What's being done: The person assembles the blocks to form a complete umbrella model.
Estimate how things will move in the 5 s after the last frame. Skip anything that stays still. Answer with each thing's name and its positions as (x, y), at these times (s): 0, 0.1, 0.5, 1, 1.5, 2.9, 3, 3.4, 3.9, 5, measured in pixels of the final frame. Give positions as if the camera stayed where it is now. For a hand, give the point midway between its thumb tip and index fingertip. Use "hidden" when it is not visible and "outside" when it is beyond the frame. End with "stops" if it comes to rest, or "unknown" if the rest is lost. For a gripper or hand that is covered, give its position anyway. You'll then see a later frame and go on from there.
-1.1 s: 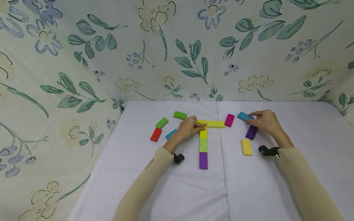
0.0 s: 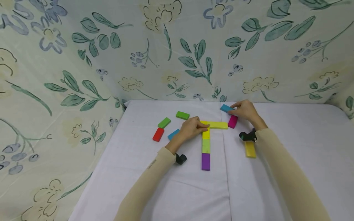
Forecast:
dark purple block: (255, 134) (255, 134) (255, 134) (255, 134) (255, 134) (255, 134) (255, 134) (255, 135) (253, 134) (249, 129)
right hand: (233, 110) (233, 110) (235, 110) (235, 110) (234, 110) (260, 129) (262, 132) (260, 133) (258, 134) (254, 130)

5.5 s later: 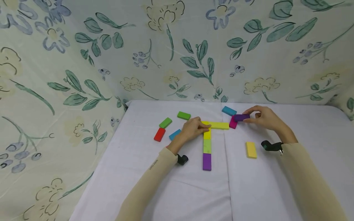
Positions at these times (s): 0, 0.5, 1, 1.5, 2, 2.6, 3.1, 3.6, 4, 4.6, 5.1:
dark purple block: (242, 117) (221, 104) (215, 106) stops
pale yellow block: (251, 150) (251, 150) (251, 150) (251, 150) (251, 150) (251, 150) (251, 150) (251, 150) (251, 150) (248, 153) (236, 154)
left hand: (212, 128) (212, 128) (212, 128) (212, 128) (212, 128) (212, 128) (212, 128) (229, 138) (254, 152) (251, 154) (238, 155)
right hand: (246, 118) (227, 104) (220, 106) (221, 105) (231, 104) (236, 114) stops

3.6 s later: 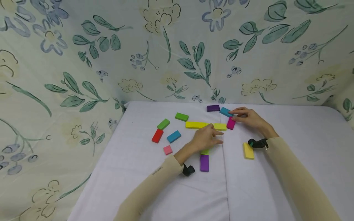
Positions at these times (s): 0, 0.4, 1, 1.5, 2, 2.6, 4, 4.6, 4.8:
pale yellow block: (248, 151) (248, 151) (246, 154) (233, 154) (232, 154) (231, 152) (225, 144) (195, 107) (196, 105)
left hand: (226, 138) (251, 152) (248, 154) (236, 155) (234, 155) (234, 152) (228, 143) (198, 108) (199, 106)

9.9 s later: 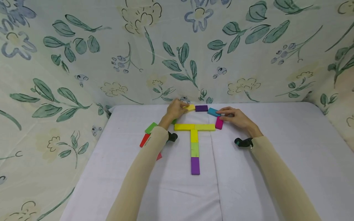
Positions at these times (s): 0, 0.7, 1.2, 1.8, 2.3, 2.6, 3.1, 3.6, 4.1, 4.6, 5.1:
green block: (174, 122) (174, 122) (170, 119) (171, 117) (176, 111) stops
left hand: (192, 108) (177, 110) (175, 121) (175, 118) (180, 112) stops

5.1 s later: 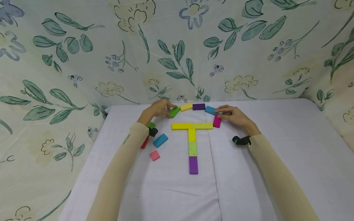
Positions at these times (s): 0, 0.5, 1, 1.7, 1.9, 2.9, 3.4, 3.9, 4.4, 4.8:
green block: (152, 126) (152, 126) (152, 126) (148, 129) (148, 129) (151, 126) (152, 127) (158, 122) (166, 122) (167, 121)
left hand: (177, 112) (176, 111) (158, 118) (151, 128) (151, 128) (153, 126) (155, 127) (161, 122) (169, 122) (170, 122)

